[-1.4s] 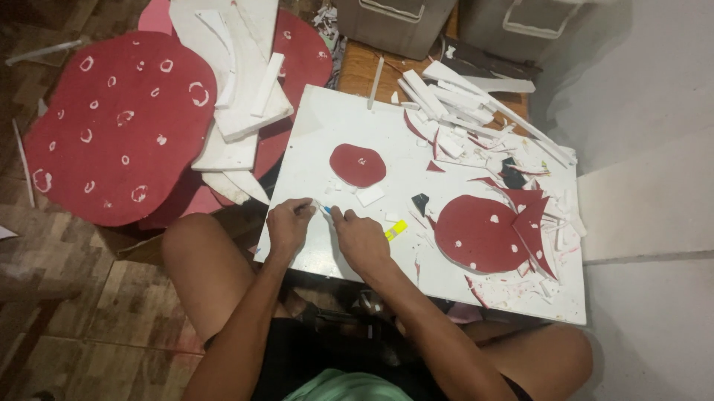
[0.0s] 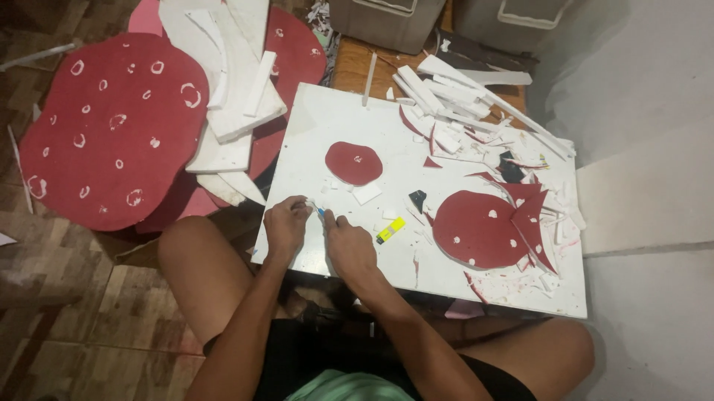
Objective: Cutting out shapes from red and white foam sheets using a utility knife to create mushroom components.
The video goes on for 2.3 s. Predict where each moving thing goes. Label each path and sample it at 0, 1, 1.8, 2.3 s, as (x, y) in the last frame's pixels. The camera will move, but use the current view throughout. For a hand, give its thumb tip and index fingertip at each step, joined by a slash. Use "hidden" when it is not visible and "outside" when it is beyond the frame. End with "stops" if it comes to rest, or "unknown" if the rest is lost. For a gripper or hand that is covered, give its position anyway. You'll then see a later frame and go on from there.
blue utility knife: (320, 213) (320, 205) (326, 190) (326, 192)
small white foam piece: (307, 204) (306, 195) (305, 184) (308, 185)
left hand: (307, 210)/(304, 201) (308, 205)/(300, 191) (303, 191)/(301, 182) (306, 192)/(306, 185)
right hand: (333, 233)/(330, 213) (324, 226)/(330, 207) (338, 206)/(335, 192) (341, 205)/(336, 195)

